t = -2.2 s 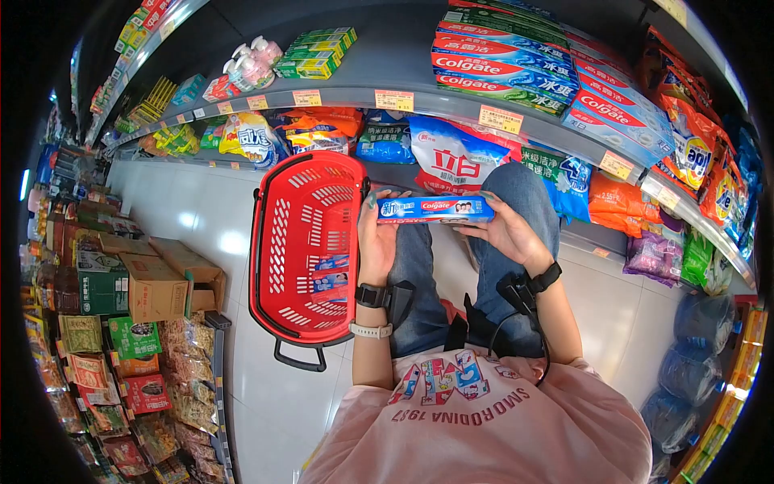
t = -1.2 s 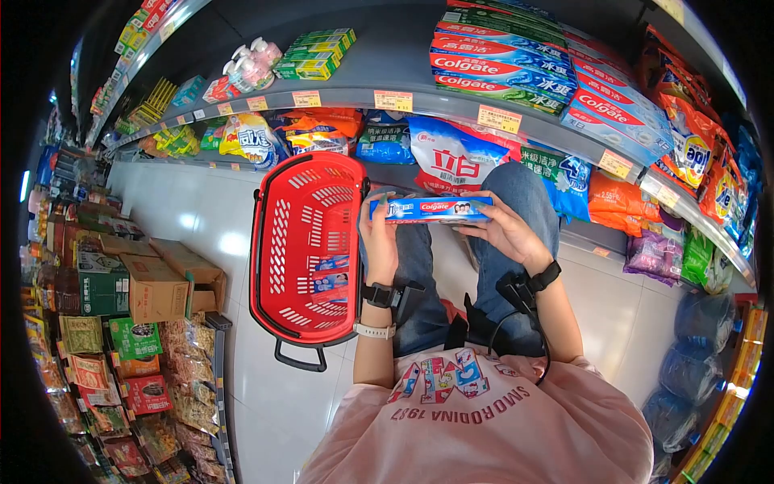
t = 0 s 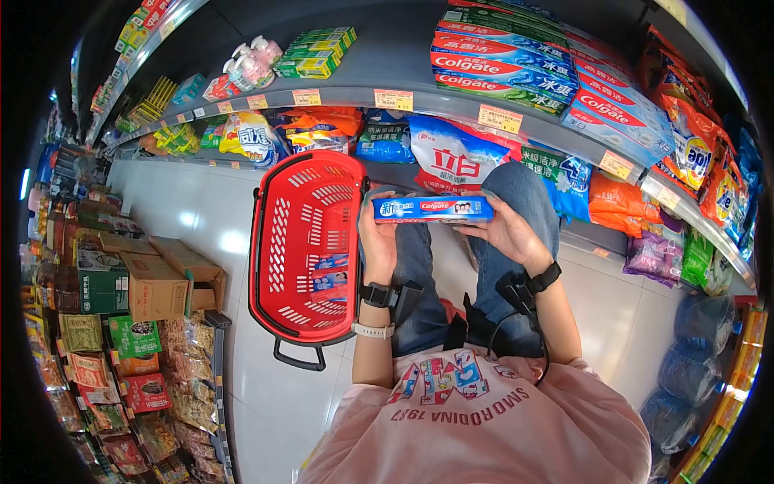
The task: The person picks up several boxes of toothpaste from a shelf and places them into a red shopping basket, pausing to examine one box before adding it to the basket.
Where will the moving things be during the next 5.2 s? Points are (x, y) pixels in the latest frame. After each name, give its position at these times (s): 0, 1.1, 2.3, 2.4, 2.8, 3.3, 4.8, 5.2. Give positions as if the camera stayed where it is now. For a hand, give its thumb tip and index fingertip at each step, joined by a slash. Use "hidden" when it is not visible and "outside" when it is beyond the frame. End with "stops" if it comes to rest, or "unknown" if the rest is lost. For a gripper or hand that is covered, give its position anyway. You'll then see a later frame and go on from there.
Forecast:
blue Colgate toothpaste box with family picture: (432, 209) (359, 113) (359, 70) (357, 72) (356, 75) (370, 73) stops
blue Colgate toothpaste box with family picture: hidden hidden hidden hidden hidden hidden (330, 235) (358, 206)
left hand: (366, 202)/(386, 193) (304, 107)/(318, 92) (369, 97)/(372, 57) (365, 99)/(372, 60) (347, 114)/(362, 67) (306, 260)/(299, 248) (334, 272)/(328, 240) (320, 221)/(319, 203)
right hand: (491, 195)/(468, 194) (412, 129)/(406, 98) (406, 70)/(398, 59) (403, 71)/(399, 64) (405, 84)/(392, 61) (302, 231)/(295, 227) (350, 204)/(349, 197) (408, 171)/(411, 171)

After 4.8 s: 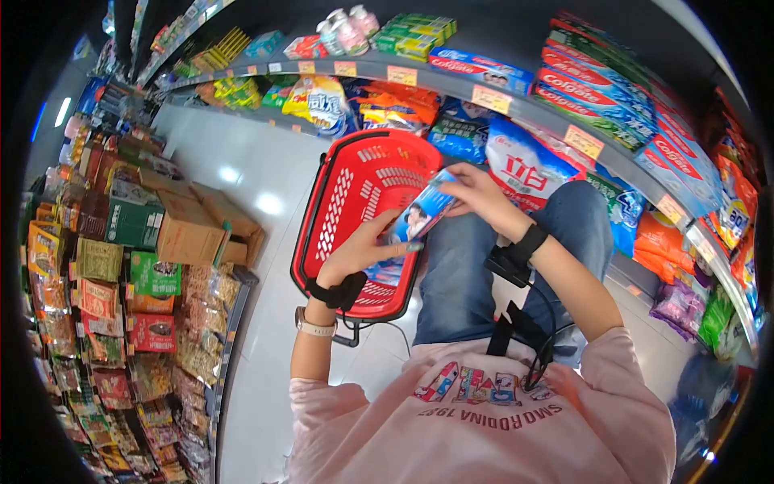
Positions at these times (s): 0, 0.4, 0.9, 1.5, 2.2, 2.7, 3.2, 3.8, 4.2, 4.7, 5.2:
blue Colgate toothpaste box with family picture: (422, 211) (455, 187) (452, 181) (449, 59) (484, 54) (484, 61) (485, 61) (460, 48) (487, 56) stops
red and icy-blue Colgate toothpaste box: (593, 99) (593, 99) (593, 99) (593, 99) (593, 99) (593, 99) (593, 99) (610, 107) hidden hidden hidden
left hand: (412, 248)/(409, 217) (416, 195)/(415, 178) (401, 171)/(413, 176) (412, 59)/(407, 42) (468, 66)/(465, 38) (471, 70)/(471, 45) (474, 73)/(472, 45) (445, 73)/(438, 40) (352, 218)/(345, 189) (392, 273)/(377, 251) (405, 290)/(394, 278)
right hand: (441, 186)/(437, 180) (505, 169)/(501, 170) (504, 185)/(502, 145) (496, 63)/(462, 41) (502, 47)/(482, 39) (506, 60)/(487, 54) (498, 72)/(489, 58) (477, 70)/(468, 48) (465, 113)/(451, 106) (514, 167)/(501, 152) (454, 179)/(455, 170)

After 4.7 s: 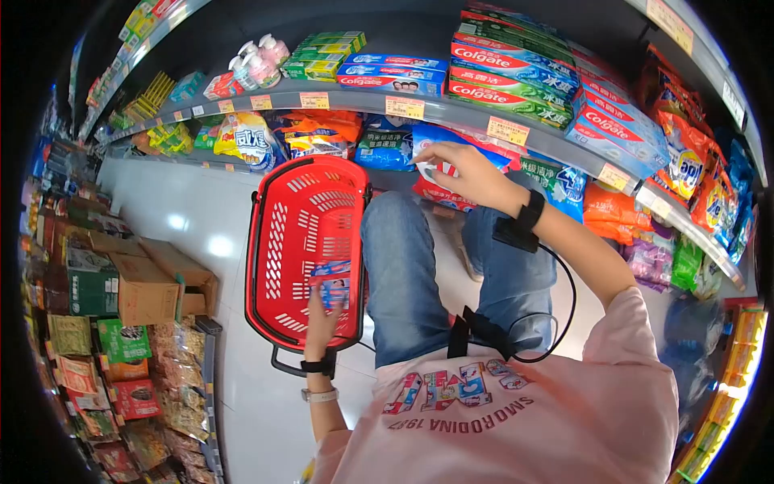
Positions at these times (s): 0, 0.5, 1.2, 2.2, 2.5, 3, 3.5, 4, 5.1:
red and icy-blue Colgate toothpaste box: hidden hidden (378, 212) (436, 188) (453, 166) (512, 67) (516, 75) (512, 77) (504, 82)
red shopping basket: (308, 252) (303, 251) (302, 249) (304, 251) (304, 253) (302, 254) (304, 250) (303, 253) (317, 266)
left hand: (339, 301)/(320, 281) (357, 314)/(345, 303) (358, 321)/(348, 306) (366, 314)/(347, 306) (366, 313)/(347, 304) (366, 313)/(347, 301) (364, 314)/(347, 301) (364, 315)/(350, 300) (306, 290)/(295, 274)
right hand: (434, 174)/(419, 161) (384, 193)/(385, 184) (380, 233)/(381, 209) (442, 210)/(435, 178) (468, 191)/(441, 137) (499, 87)/(486, 41) (497, 89)/(494, 53) (503, 95)/(499, 56) (328, 248)/(321, 250)

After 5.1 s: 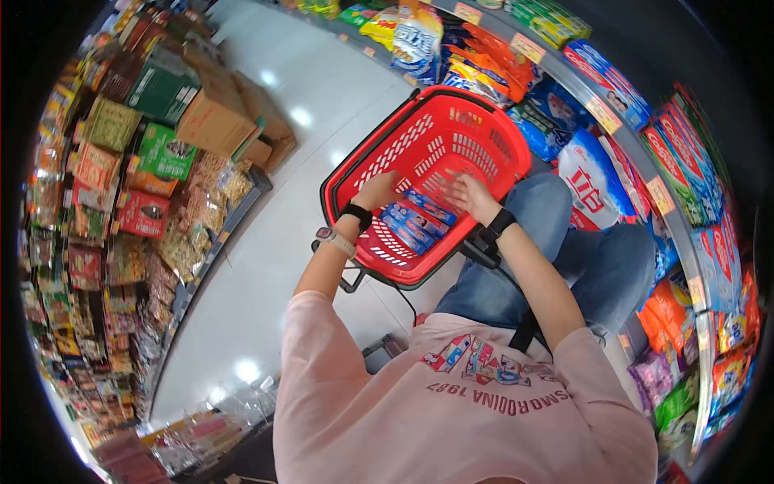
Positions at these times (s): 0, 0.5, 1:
left hand: (407, 201)/(403, 179) (411, 217)/(415, 209) (413, 210)/(414, 202)

